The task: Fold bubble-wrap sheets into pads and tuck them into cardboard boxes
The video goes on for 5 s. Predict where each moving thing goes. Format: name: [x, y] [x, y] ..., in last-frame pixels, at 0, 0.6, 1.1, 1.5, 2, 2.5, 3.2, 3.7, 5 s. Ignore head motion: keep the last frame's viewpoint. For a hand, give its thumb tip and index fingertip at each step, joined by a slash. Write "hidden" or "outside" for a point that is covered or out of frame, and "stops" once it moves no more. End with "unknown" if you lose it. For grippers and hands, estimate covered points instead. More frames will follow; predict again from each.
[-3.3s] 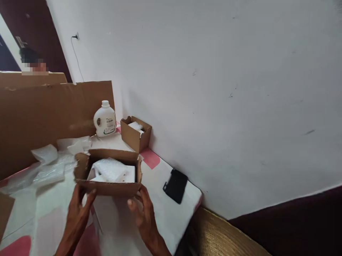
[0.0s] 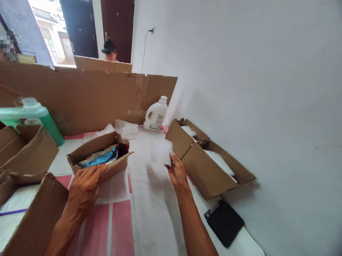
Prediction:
cardboard box with blue packet: [100, 158] [130, 190] [129, 197] [129, 197] [129, 186] stops
bubble-wrap sheet: [161, 151] [186, 252] outside outside outside outside outside outside outside
left hand: [96, 177]/[108, 167] [120, 222]/[132, 209] outside outside outside outside outside outside outside
right hand: [169, 154]/[167, 158] [201, 254]/[190, 235] outside outside [147, 199]/[149, 186] outside/[115, 235] outside outside outside

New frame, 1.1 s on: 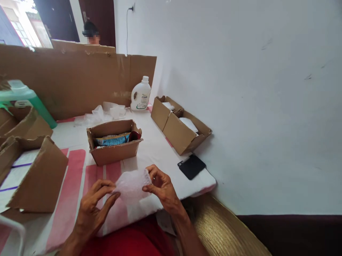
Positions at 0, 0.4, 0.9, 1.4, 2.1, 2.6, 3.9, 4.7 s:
bubble-wrap sheet: [133, 185] [108, 187] [104, 195] [102, 207] [110, 215] [116, 204] [120, 208] [120, 190]
left hand: [115, 192]/[116, 192] [87, 200]/[89, 195] [82, 203]/[84, 201] [76, 209]/[77, 209] [80, 199]/[77, 199] [87, 207]/[82, 190] [69, 240]/[87, 219] [86, 206]/[85, 204]
right hand: [143, 188]/[152, 184] [142, 187]/[146, 188] [132, 151]/[135, 147] [110, 185]/[109, 174] [152, 188]/[151, 201] [127, 217]/[133, 233] [165, 211]/[154, 195] [154, 180]/[158, 188]

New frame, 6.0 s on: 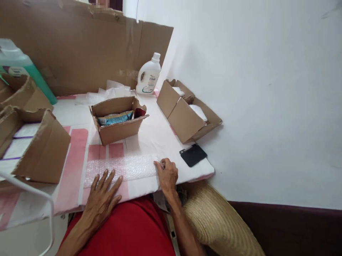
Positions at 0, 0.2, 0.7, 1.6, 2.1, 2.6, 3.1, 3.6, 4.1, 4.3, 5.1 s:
bubble-wrap sheet: [122, 169] [123, 169] [120, 169] [122, 168] [139, 164] [140, 164] [141, 166] [131, 172] [139, 166] stops
left hand: [116, 193]/[122, 178] [115, 193]/[121, 178] [116, 192]/[122, 177] [90, 182]/[83, 192] [126, 170]/[120, 177] [144, 172]/[142, 172] [133, 168]/[134, 165] [126, 178]/[120, 173] [121, 175]/[119, 167] [134, 179]/[139, 168] [126, 173]/[140, 164]
right hand: [157, 159]/[160, 161] [128, 180]/[131, 165] [145, 184]/[155, 165] [122, 187]/[119, 181] [124, 189]/[119, 183] [128, 193]/[122, 190] [141, 180]/[139, 170] [138, 192]/[136, 178] [145, 176]/[145, 183] [145, 171]/[146, 174] [143, 152]/[144, 151]

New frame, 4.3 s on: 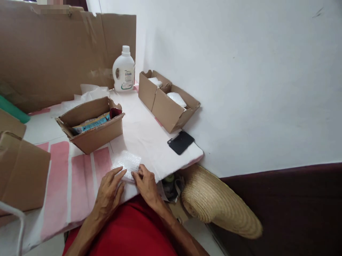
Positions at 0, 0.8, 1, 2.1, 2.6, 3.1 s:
cardboard box with blue packet: [91, 126] [91, 126] [91, 126] [91, 126] [85, 133] [77, 134]
bubble-wrap sheet: [127, 165] [129, 167] [129, 168] [97, 123] [87, 126] [82, 129]
left hand: [122, 183]/[125, 171] [116, 178]/[127, 166] [112, 174]/[124, 164] [89, 116]/[86, 115] [66, 150]/[71, 138] [60, 146]/[59, 138]
right hand: [133, 172]/[135, 174] [129, 153]/[130, 151] [124, 154]/[129, 157] [95, 115]/[95, 111] unknown

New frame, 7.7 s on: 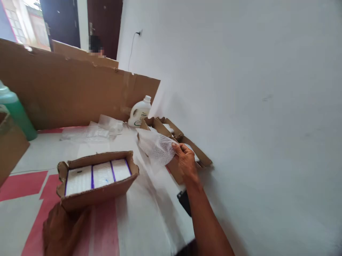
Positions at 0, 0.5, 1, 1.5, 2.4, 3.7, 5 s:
bubble-wrap sheet: [157, 148] [167, 229] outside outside outside [119, 243] outside
right hand: [172, 143]/[172, 148] [197, 202]/[188, 201] [144, 209]/[146, 216] outside/[105, 225] outside/[141, 248] [146, 240]/[146, 230] outside

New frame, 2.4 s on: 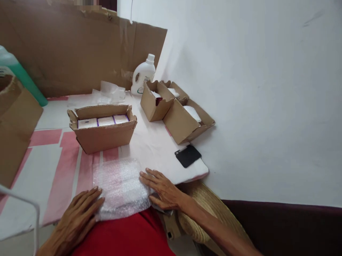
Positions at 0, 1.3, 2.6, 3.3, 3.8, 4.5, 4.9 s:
bubble-wrap sheet: [121, 188] [121, 174] [121, 182] [123, 178] [129, 172] [128, 172] [127, 169]
left hand: [94, 212]/[105, 199] [115, 194]/[120, 181] [106, 197]/[110, 178] [111, 182]/[104, 191] [116, 190]/[114, 168] [117, 180]/[117, 166] [119, 175]/[118, 165]
right hand: [151, 197]/[139, 179] [142, 173]/[142, 168] [123, 197]/[121, 195] [127, 197]/[121, 192] [139, 185]/[136, 181] [129, 192]/[131, 178] [135, 170]/[133, 166]

